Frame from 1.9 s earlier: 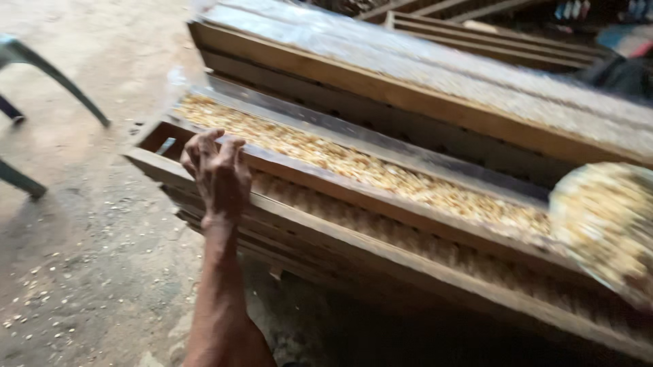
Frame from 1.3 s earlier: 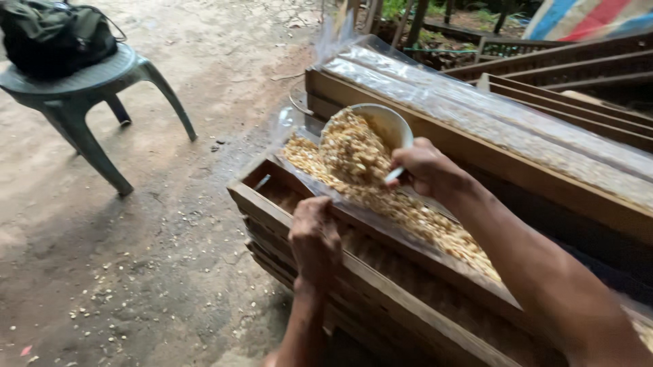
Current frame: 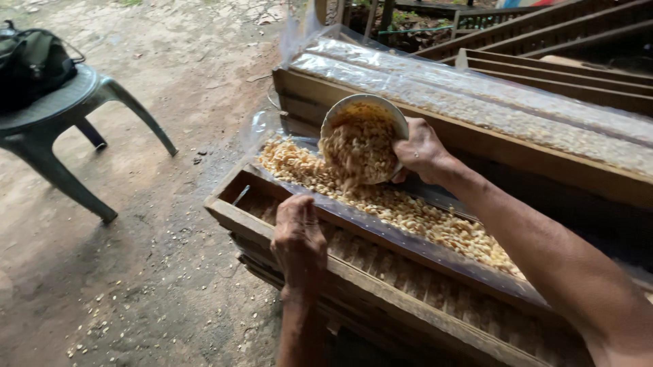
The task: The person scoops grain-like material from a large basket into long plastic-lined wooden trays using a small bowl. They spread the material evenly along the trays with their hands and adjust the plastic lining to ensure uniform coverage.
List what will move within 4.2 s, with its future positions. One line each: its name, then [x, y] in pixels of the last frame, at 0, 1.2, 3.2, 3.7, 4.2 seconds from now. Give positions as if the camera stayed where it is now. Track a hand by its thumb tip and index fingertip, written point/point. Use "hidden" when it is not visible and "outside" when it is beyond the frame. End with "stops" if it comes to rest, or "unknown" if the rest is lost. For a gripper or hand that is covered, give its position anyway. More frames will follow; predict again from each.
small white bowl: [364, 140] [525, 224] outside outside outside
clear perforated plastic liner: [418, 216] [505, 264] outside stops
left hand: [311, 202]/[313, 200] [391, 235]/[394, 230] unknown
right hand: [392, 141]/[378, 146] [589, 233]/[555, 186] outside outside outside

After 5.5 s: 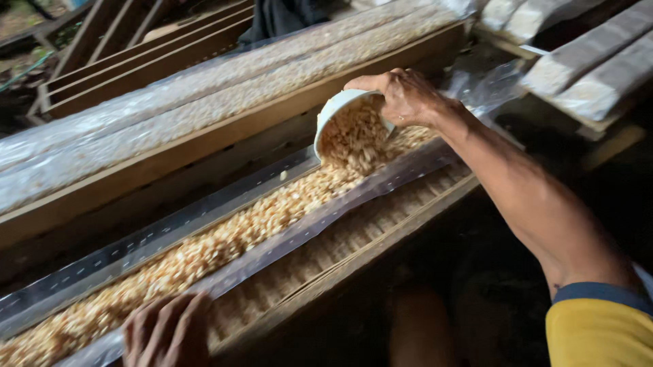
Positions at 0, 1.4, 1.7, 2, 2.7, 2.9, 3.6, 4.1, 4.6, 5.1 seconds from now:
small white bowl: [354, 128] [473, 60] [582, 159] [549, 327] [543, 336] stops
clear perforated plastic liner: [250, 224] [293, 197] [282, 205] [270, 216] [262, 215] [263, 216] [281, 203] [287, 206] [284, 207] [276, 204]
left hand: [195, 308]/[207, 294] [178, 269]/[185, 273] [193, 266]/[197, 272] [212, 290]/[219, 278] [212, 306]/[218, 296] [214, 301]/[220, 291] [227, 298]/[216, 273] [230, 319]/[218, 289] [219, 304]/[221, 286] [229, 301]/[220, 280]
right hand: [394, 103]/[347, 84] [504, 73]/[519, 50] [571, 187]/[608, 190] [565, 333]/[570, 326] [502, 333]/[517, 347] [520, 242]/[537, 257] [438, 89]/[429, 88] [441, 112]/[434, 93] [423, 128]/[417, 107] [386, 172]/[382, 129]

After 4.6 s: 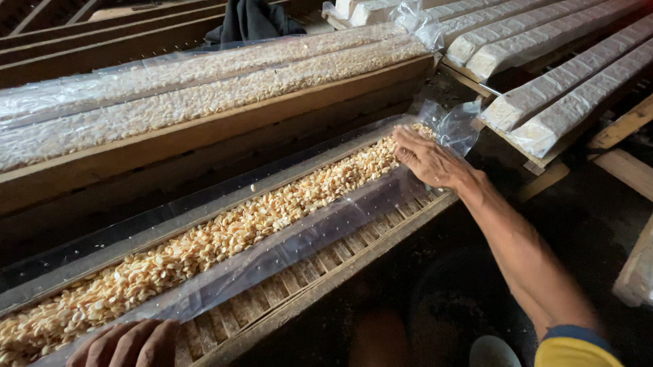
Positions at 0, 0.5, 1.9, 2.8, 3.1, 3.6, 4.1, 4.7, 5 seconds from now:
clear perforated plastic liner: [250, 224] [245, 222] [161, 266] [103, 296] [96, 298] [63, 311] [25, 321] outside outside
left hand: [170, 339]/[174, 318] [189, 342]/[176, 314] outside outside outside outside outside outside outside
right hand: [399, 153]/[392, 132] [363, 195]/[359, 151] [228, 293]/[188, 237] outside outside outside outside outside outside

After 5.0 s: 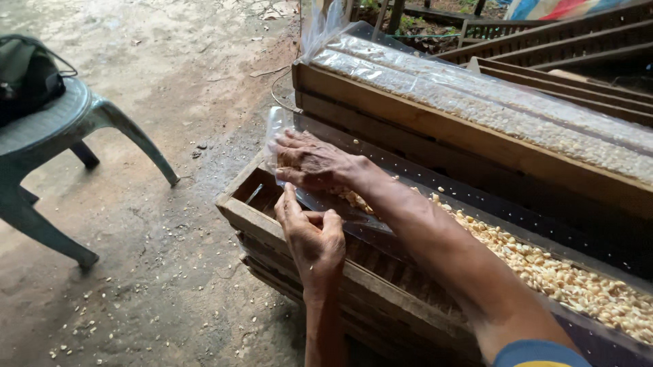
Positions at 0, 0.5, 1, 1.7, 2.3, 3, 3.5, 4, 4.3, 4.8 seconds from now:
clear perforated plastic liner: [449, 224] [452, 233] [464, 242] [439, 220] [439, 220] [439, 220] [509, 265] [435, 229] [412, 221] [410, 215]
left hand: [329, 215]/[287, 184] [332, 215]/[289, 183] [331, 211]/[288, 181] [354, 198]/[307, 171] unknown
right hand: [275, 176]/[264, 148] [293, 180]/[275, 167] [336, 205]/[319, 188] [465, 222]/[463, 220] outside outside [597, 318]/[586, 290] [342, 202]/[322, 175] [316, 193]/[295, 173] [263, 160]/[259, 138]

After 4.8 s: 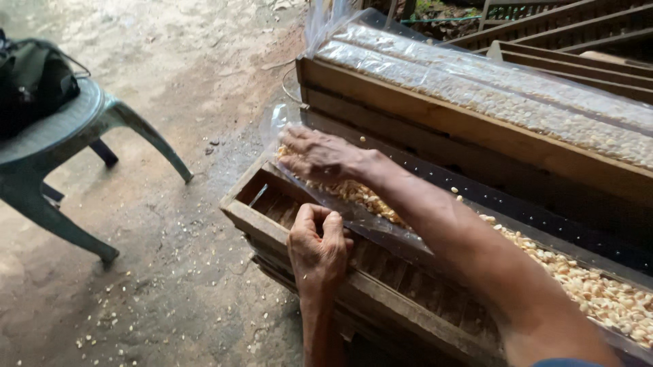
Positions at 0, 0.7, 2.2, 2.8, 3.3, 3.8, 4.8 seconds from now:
clear perforated plastic liner: [444, 229] [444, 238] [519, 262] [540, 278] outside outside [497, 248]
left hand: [333, 213]/[339, 218] [332, 214]/[338, 216] [378, 203]/[367, 218] [354, 187]/[349, 189] unknown
right hand: [282, 167]/[277, 141] [335, 190]/[331, 181] [486, 277]/[477, 259] [624, 271]/[616, 267] outside outside [393, 248]/[377, 200]

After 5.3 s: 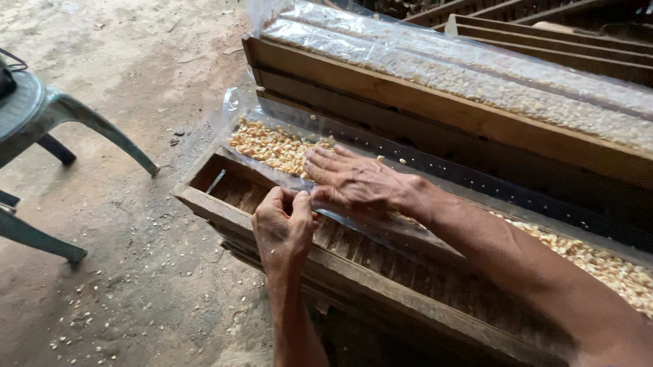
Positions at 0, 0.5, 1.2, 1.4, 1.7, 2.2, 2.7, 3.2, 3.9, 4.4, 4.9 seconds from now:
clear perforated plastic liner: [434, 214] [418, 213] [424, 212] [434, 212] [442, 220] [450, 219] [443, 220] [414, 200] [435, 203] [446, 203] [468, 221]
left hand: [306, 193]/[311, 202] [293, 194]/[299, 198] [294, 192]/[300, 197] [296, 191]/[300, 194] [323, 187]/[305, 187] [330, 195]/[313, 185] [352, 203]/[352, 196] [376, 208]/[381, 210] [435, 232]/[427, 227] [449, 231]/[446, 231] [455, 240]/[451, 244]
right hand: [314, 200]/[297, 162] [297, 166]/[281, 148] [332, 193]/[311, 176] [367, 202]/[363, 196] [399, 215]/[384, 209] [363, 200]/[344, 180] [418, 229]/[399, 209] [462, 244]/[435, 222] [503, 262]/[479, 240] [538, 264]/[517, 247] [543, 269]/[533, 251]

